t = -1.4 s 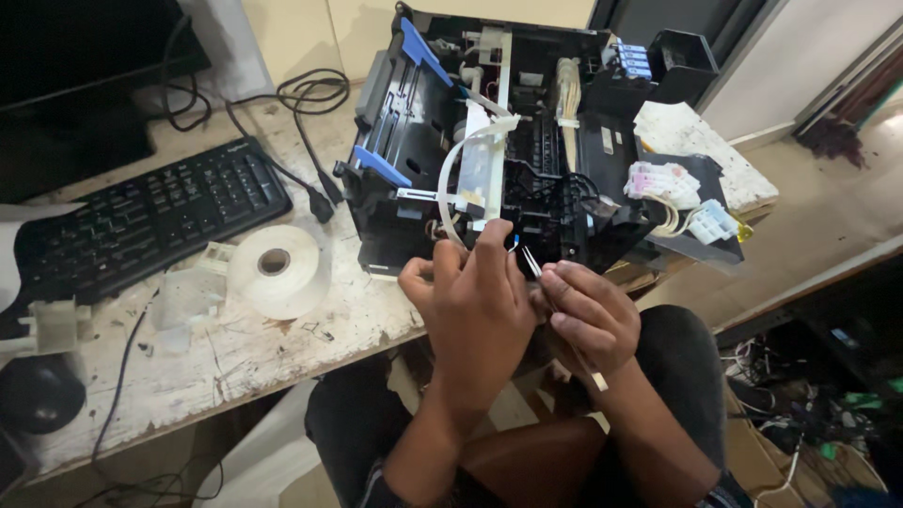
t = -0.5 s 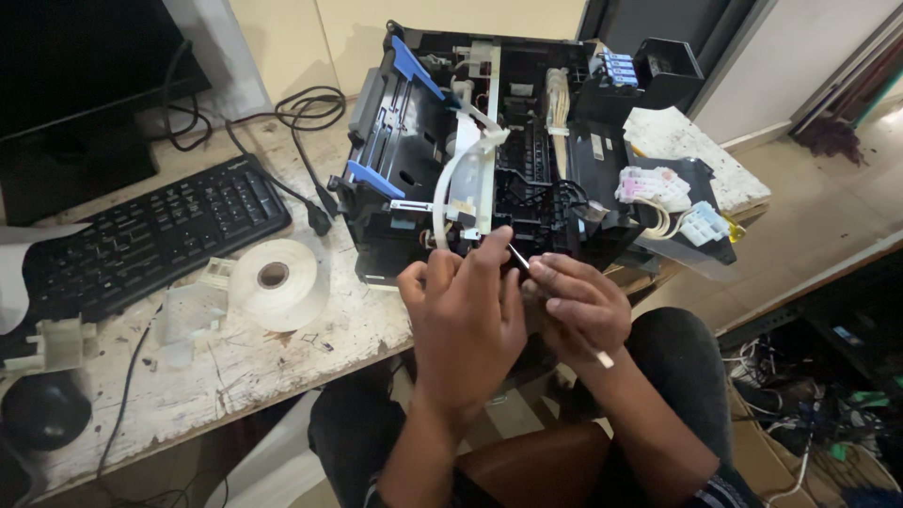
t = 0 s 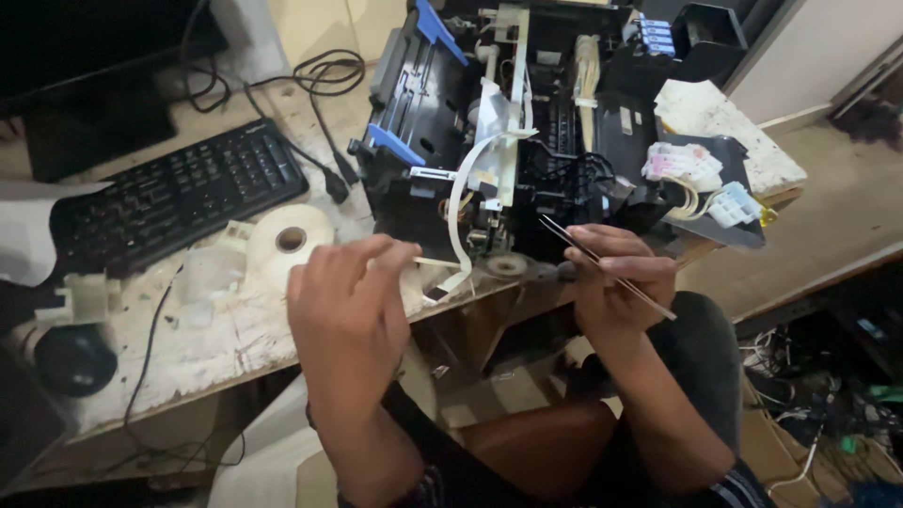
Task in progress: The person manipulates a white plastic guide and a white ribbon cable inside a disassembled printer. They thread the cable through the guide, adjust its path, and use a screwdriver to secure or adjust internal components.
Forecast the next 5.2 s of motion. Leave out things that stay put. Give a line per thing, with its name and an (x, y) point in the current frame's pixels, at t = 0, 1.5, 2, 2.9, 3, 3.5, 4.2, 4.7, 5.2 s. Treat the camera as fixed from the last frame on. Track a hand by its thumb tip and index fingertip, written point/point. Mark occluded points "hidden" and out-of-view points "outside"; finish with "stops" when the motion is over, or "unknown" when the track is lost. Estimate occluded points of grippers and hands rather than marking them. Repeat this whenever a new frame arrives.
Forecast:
metal tweezers: (604, 268) (580, 275) (572, 262) (569, 263) (569, 263) (585, 262) (534, 152) (525, 135) hidden
white ribbon cable: (454, 226) (450, 223) (463, 211) (468, 207) (466, 208) (462, 189) (453, 183) (444, 195) (430, 200)
left hand: (397, 272)/(408, 258) (516, 251)/(510, 265) (506, 258)/(493, 258) (480, 259)/(516, 222) (486, 253)/(516, 223) (500, 242)/(517, 224) (499, 237)/(524, 213) (490, 239)/(527, 207) (494, 237)/(528, 199)
right hand: (578, 244)/(616, 258) (550, 242)/(556, 226) (535, 233)/(535, 216) (539, 236)/(533, 217) (538, 236)/(534, 218) (541, 234)/(549, 224) (531, 169)/(536, 154) (538, 136)/(519, 120) (553, 216)/(560, 171)

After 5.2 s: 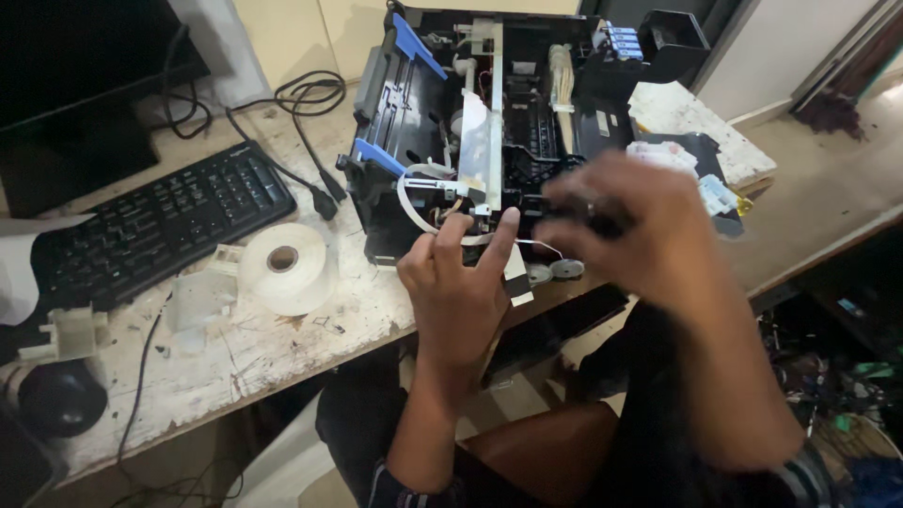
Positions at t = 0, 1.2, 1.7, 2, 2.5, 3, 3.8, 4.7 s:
metal tweezers: hidden (567, 232) (598, 257) (620, 275) (582, 277) (584, 287) (581, 283) (561, 269)
left hand: (486, 253)/(516, 215) (520, 256)/(515, 232) (520, 247)/(513, 235) stops
right hand: (543, 230)/(546, 186) (549, 235)/(544, 226) (596, 233)/(585, 208) (569, 266)/(583, 233) (542, 272)/(558, 255) (556, 268)/(568, 266) (553, 272)/(568, 268) (539, 279)/(558, 279)

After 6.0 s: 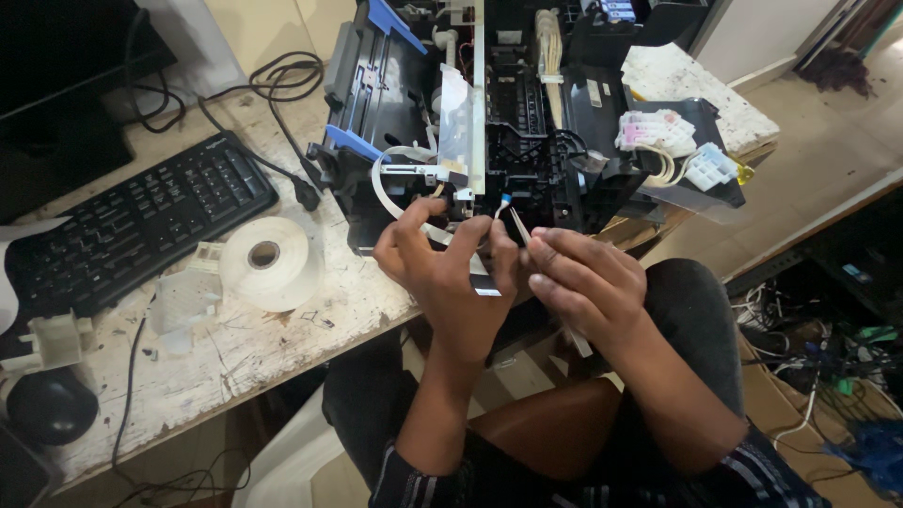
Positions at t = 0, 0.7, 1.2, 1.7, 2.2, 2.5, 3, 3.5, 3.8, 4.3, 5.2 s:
metal tweezers: (536, 254) (535, 256) (531, 249) (534, 251) (585, 261) (562, 258) (547, 253) (570, 229) (579, 220) (591, 227) (556, 255)
white ribbon cable: (389, 206) (391, 206) (391, 206) (390, 206) (395, 214) (402, 216) (404, 217) (404, 216) stops
right hand: (524, 269)/(538, 275) (522, 268)/(536, 271) (515, 256)/(536, 267) (520, 266)/(541, 272) (547, 248)/(589, 250) (531, 240)/(565, 246) (514, 224)/(539, 238) (531, 212)/(564, 215) (537, 207)/(575, 207) (551, 213)/(588, 212) (516, 229)/(548, 242)

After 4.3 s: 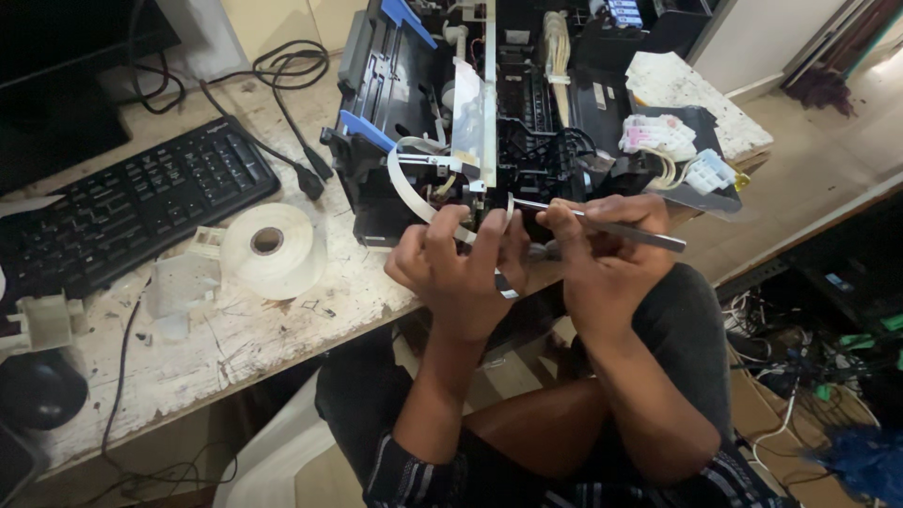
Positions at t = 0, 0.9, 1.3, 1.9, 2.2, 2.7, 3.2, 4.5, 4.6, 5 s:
metal tweezers: (600, 224) (567, 250) (561, 250) (572, 240) (593, 202) (610, 181) (627, 175) (604, 212) (609, 214) (612, 229)
white ribbon cable: (413, 202) (420, 200) (420, 201) (419, 201) (424, 204) (425, 200) (418, 196) (438, 209) (430, 198) (414, 192)
left hand: (511, 219)/(498, 215) (505, 224)/(500, 219) (504, 222)/(502, 217) (523, 228)/(500, 217) (529, 236)/(494, 220) (513, 246)/(497, 216) (474, 250)/(496, 217) (512, 238)/(522, 216) (517, 242)/(517, 215) (519, 247)/(512, 220)
right hand: (561, 210)/(598, 209) (528, 223)/(559, 236) (524, 223)/(554, 235) (535, 215)/(565, 226) (551, 190)/(587, 193) (568, 173)/(605, 174) (584, 167)/(622, 166) (562, 201)/(604, 203) (566, 205)/(606, 209) (569, 215)/(609, 220)

